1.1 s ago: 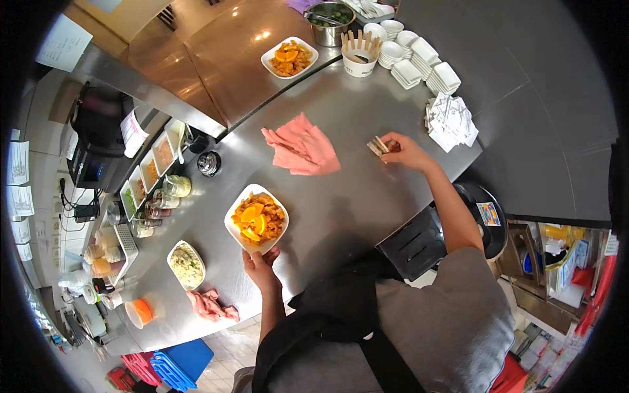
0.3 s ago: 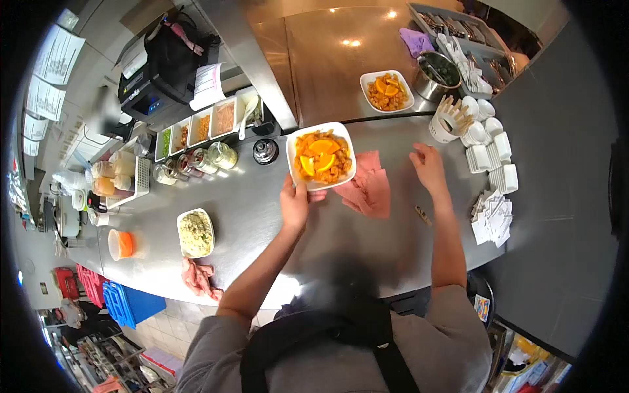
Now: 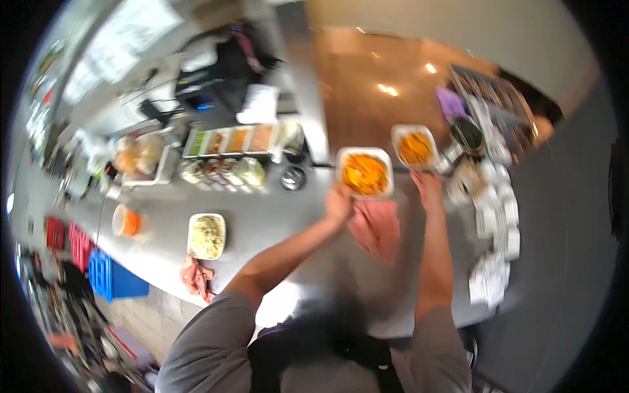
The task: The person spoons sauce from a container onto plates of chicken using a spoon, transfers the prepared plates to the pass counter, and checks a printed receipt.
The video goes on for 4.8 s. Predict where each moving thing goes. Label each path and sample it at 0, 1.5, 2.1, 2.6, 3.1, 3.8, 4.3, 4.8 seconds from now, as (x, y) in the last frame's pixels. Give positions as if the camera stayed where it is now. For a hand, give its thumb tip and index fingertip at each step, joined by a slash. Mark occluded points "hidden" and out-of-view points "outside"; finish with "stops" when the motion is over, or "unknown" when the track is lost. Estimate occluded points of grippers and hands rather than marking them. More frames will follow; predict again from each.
large white plate of orange chicken: (365, 173) (371, 149) stops
small white plate of orange chicken: (415, 147) (411, 120) stops
wooden clothespin: (425, 267) (425, 267) (423, 220) (400, 138) (391, 136) stops
left hand: (348, 186)/(346, 186) (284, 309)/(275, 288) (297, 331)/(284, 310) (303, 310)/(287, 289) (294, 330)/(279, 312) (276, 369)/(266, 356) (264, 384)/(254, 371) (261, 378)/(249, 366)
right hand: (423, 169)/(422, 163) (448, 280)/(451, 276) (426, 218)/(430, 216) (404, 132)/(407, 138) (425, 189)/(429, 184) (329, 348)/(325, 341) (308, 310)/(309, 306) (312, 316)/(310, 311)

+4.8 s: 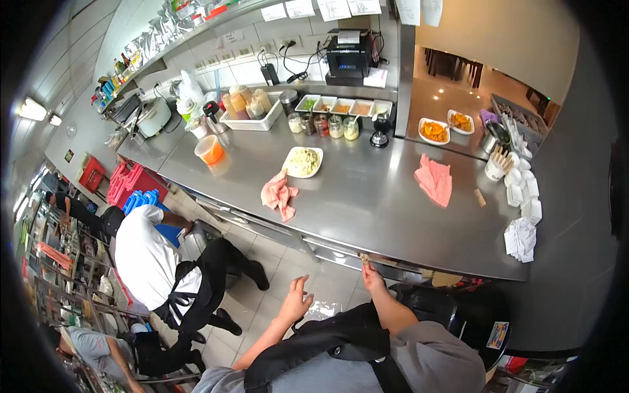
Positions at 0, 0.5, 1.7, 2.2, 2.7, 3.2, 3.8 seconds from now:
wooden clothespin: (480, 197) (480, 197) (480, 197) (480, 197) hidden hidden (365, 208)
wooden clothespin: (365, 261) (395, 255) (473, 128) stops
printed paper receipt: (334, 8) (334, 8) (334, 8) (334, 8) (339, 13) (365, 196) (363, 198)
left hand: (311, 296)/(306, 277) (364, 236)/(364, 214) (428, 183)/(430, 180) (419, 115)/(411, 102) (332, 22)/(323, 22) (364, 212)/(366, 203) (361, 215)/(361, 200)
right hand: (366, 264)/(365, 260) (407, 255)/(400, 253) (478, 126)/(479, 131) (448, 156)/(447, 153) (470, 193)/(474, 187) (430, 181)/(430, 178) (369, 207)/(370, 207)

